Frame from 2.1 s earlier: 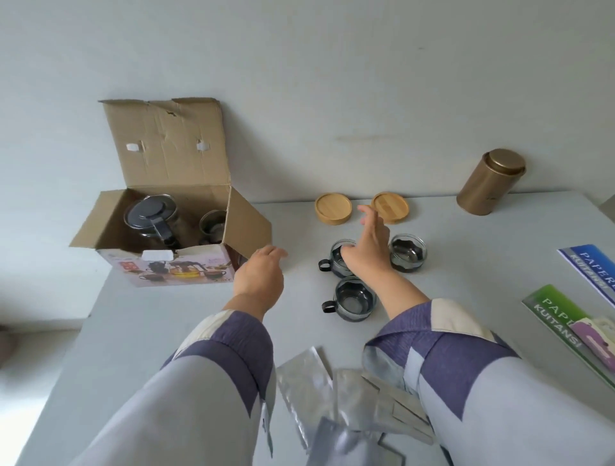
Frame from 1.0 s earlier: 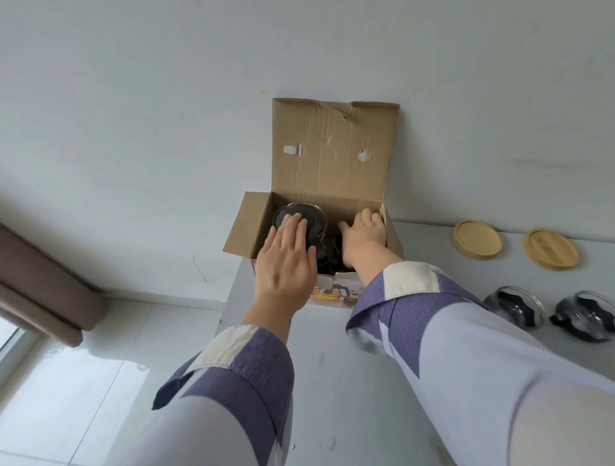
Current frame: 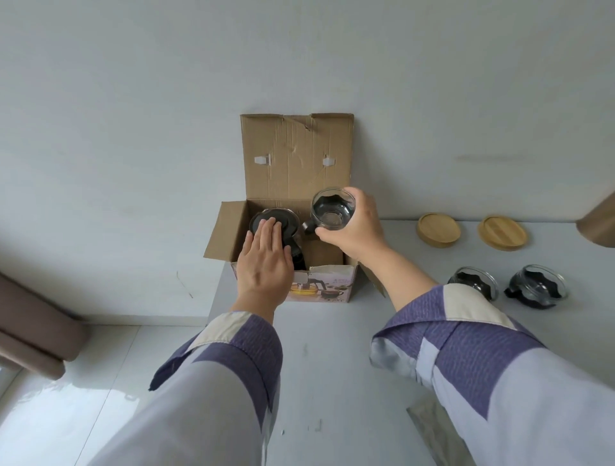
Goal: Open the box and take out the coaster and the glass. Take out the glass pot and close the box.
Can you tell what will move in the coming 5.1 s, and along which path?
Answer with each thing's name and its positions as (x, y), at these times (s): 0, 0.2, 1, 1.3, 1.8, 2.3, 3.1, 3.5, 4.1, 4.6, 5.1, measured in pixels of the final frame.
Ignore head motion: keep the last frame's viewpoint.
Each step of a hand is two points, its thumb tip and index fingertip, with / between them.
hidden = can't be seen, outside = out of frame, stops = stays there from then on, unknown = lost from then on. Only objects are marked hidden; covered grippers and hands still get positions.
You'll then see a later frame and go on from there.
glass teapot with black lid and handle: (277, 229) (277, 229) (277, 229) (277, 229) (277, 229) (277, 229) (277, 229) (277, 229) (274, 234) (284, 213) (391, 180)
glass cup with black handle: (332, 210) (332, 215) (458, 248) (554, 294) (571, 337) (565, 342) stops
left hand: (284, 242)/(274, 218) (285, 243)/(274, 219) (394, 286)/(385, 250) (435, 344)/(421, 307) (437, 360)/(420, 324) (436, 360)/(419, 324) (428, 345)/(417, 316) (324, 270)/(336, 247) (240, 256)/(236, 236) (245, 261)/(240, 244) (246, 268)/(236, 244)
right hand: (316, 230)/(341, 189) (311, 231)/(339, 195) (435, 262)/(469, 230) (529, 304)/(567, 278) (546, 346)/(581, 324) (540, 350)/(576, 329) (535, 334)/(593, 290) (396, 263)/(388, 246) (280, 250)/(297, 263) (300, 208)/(309, 216) (401, 179)/(410, 191)

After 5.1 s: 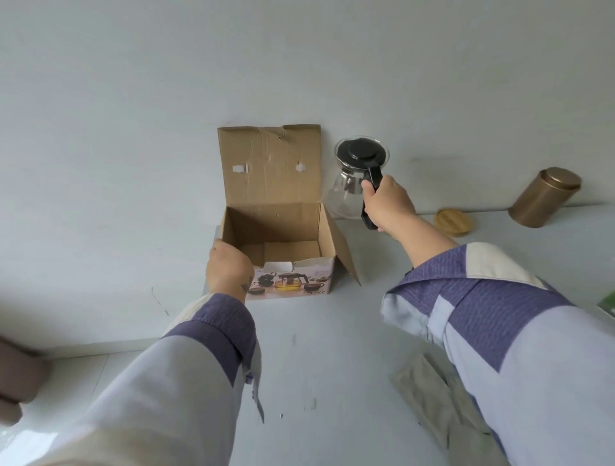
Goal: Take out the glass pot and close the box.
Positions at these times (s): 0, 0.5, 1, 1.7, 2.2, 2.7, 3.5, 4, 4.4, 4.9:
cardboard tea set box with red lid: (277, 250) (275, 251) (274, 251) (264, 255) (253, 260) (251, 261) (255, 260) (260, 262) stops
glass teapot with black lid and handle: (357, 180) (374, 218) (369, 220) stops
left hand: (233, 269)/(220, 248) (227, 266)/(218, 246) (226, 265)/(216, 246) (211, 273)/(205, 256) (198, 279)/(193, 262) (197, 279)/(192, 262) (197, 274)/(195, 254) (183, 258)/(166, 263) (205, 240)/(205, 236) (202, 254)/(194, 234)
right hand: (366, 178)/(374, 188) (378, 227)/(385, 235) (373, 226)/(381, 236) (321, 245)/(323, 244) (324, 263)/(324, 274) (343, 231)/(338, 214) (252, 268)/(260, 247) (289, 243)/(299, 226) (295, 235)/(300, 221) (295, 176)/(308, 164)

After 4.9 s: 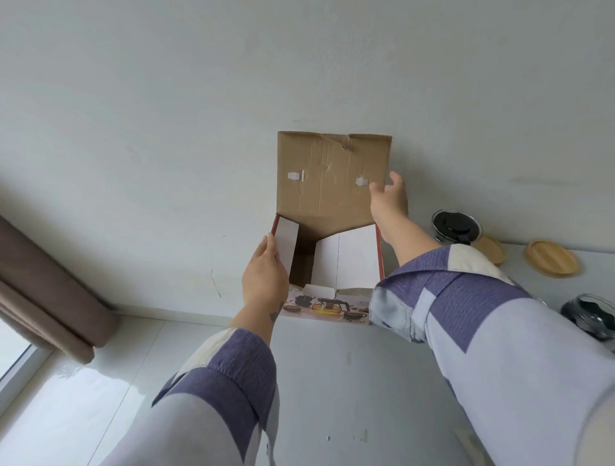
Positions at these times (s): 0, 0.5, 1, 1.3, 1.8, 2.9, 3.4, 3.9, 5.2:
cardboard tea set box with red lid: (327, 269) (323, 269) (323, 269) (323, 271) (324, 268) (330, 231) stops
left hand: (270, 251)/(265, 230) (277, 244)/(240, 215) (266, 264)/(275, 246) (269, 266)/(274, 251) (272, 263)/(274, 259) (283, 232)/(287, 219) (283, 232)/(286, 219) (284, 233)/(287, 219) (287, 240)/(288, 216)
right hand: (376, 184)/(392, 173) (394, 244)/(381, 211) (384, 276)/(373, 255) (384, 277)/(373, 260) (383, 278)/(377, 269) (377, 243)/(373, 233) (331, 250)/(333, 242) (332, 246)/(331, 244) (356, 249)/(354, 233)

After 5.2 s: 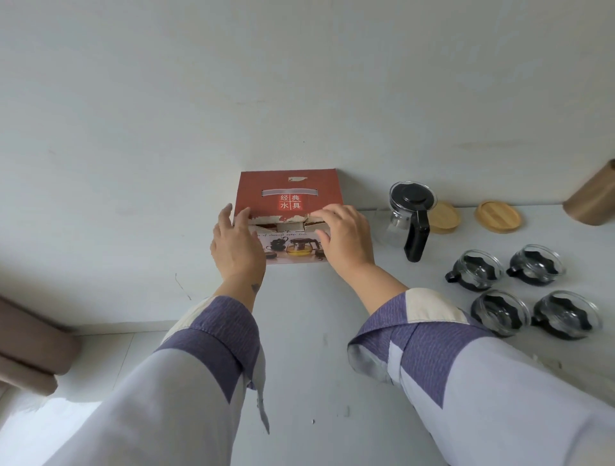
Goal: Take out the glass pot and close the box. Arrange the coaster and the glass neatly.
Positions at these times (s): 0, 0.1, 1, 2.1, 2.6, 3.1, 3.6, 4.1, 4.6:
round bamboo coaster: (443, 216) (443, 216) (445, 215) (459, 237) (452, 246) stops
left hand: (246, 233)/(245, 207) (260, 233)/(262, 203) (416, 284)/(399, 260) (420, 285)/(401, 261) (420, 284)/(401, 260) (419, 284)/(401, 260) (420, 283)/(403, 260) (432, 291)/(414, 268) (433, 291)/(415, 267)
right hand: (319, 232)/(314, 216) (340, 228)/(334, 216) (447, 229)/(456, 211) (449, 239)/(467, 221) (448, 255)/(458, 238) (452, 237)/(467, 238) (488, 259)/(499, 240) (481, 324)/(517, 268) (479, 325)/(511, 300)

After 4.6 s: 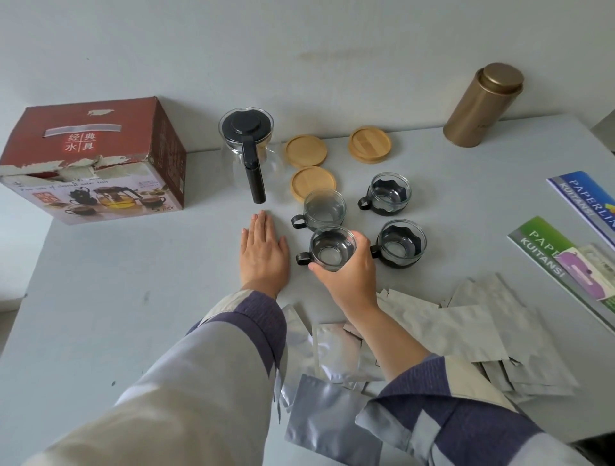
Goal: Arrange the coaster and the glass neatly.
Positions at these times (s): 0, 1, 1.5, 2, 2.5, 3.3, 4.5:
glass teapot with black lid and handle: (250, 151) (250, 151) (250, 151) (250, 151) (240, 146) (227, 145) (227, 145)
glass cup with black handle: (332, 249) (316, 141) (311, 140) stops
glass cup with black handle: (324, 210) (324, 210) (324, 210) (324, 210) (324, 210) (324, 210) (315, 172)
left hand: (278, 233)/(262, 209) (273, 230)/(263, 208) (276, 233)/(265, 216) (275, 230)/(264, 211) (248, 227)/(238, 209) (223, 238)/(217, 213) (258, 242)/(257, 220)
right hand: (310, 264)/(347, 235) (298, 149)/(331, 128) (292, 148)/(329, 129) (237, 151)/(266, 160) (234, 161)/(248, 165) (276, 182)/(292, 155) (299, 186)/(330, 163)

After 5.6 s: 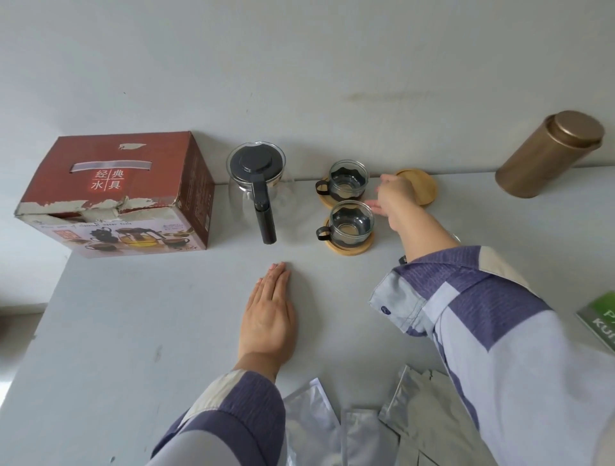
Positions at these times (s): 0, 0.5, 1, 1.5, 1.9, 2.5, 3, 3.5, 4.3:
glass cup with black handle: (453, 315) (453, 315) (453, 315) (453, 315) (453, 315) (453, 315) (456, 320) (510, 280) (430, 181)
round bamboo coaster: (417, 186) (423, 189) (414, 185) (435, 194) (457, 222) (456, 227) stops
left hand: (286, 295)/(286, 273) (360, 290)/(352, 262) (369, 290)/(358, 261) (374, 291)/(360, 258) (377, 292)/(360, 259) (379, 293)/(359, 258) (403, 310)/(385, 267) stops
right hand: (388, 189)/(381, 177) (432, 201)/(437, 185) (396, 199)/(426, 172) (419, 198)/(449, 175) (448, 239)/(470, 203) (476, 251)/(486, 208) (438, 348)/(461, 285) (479, 300)/(507, 254) (409, 198)/(431, 174)

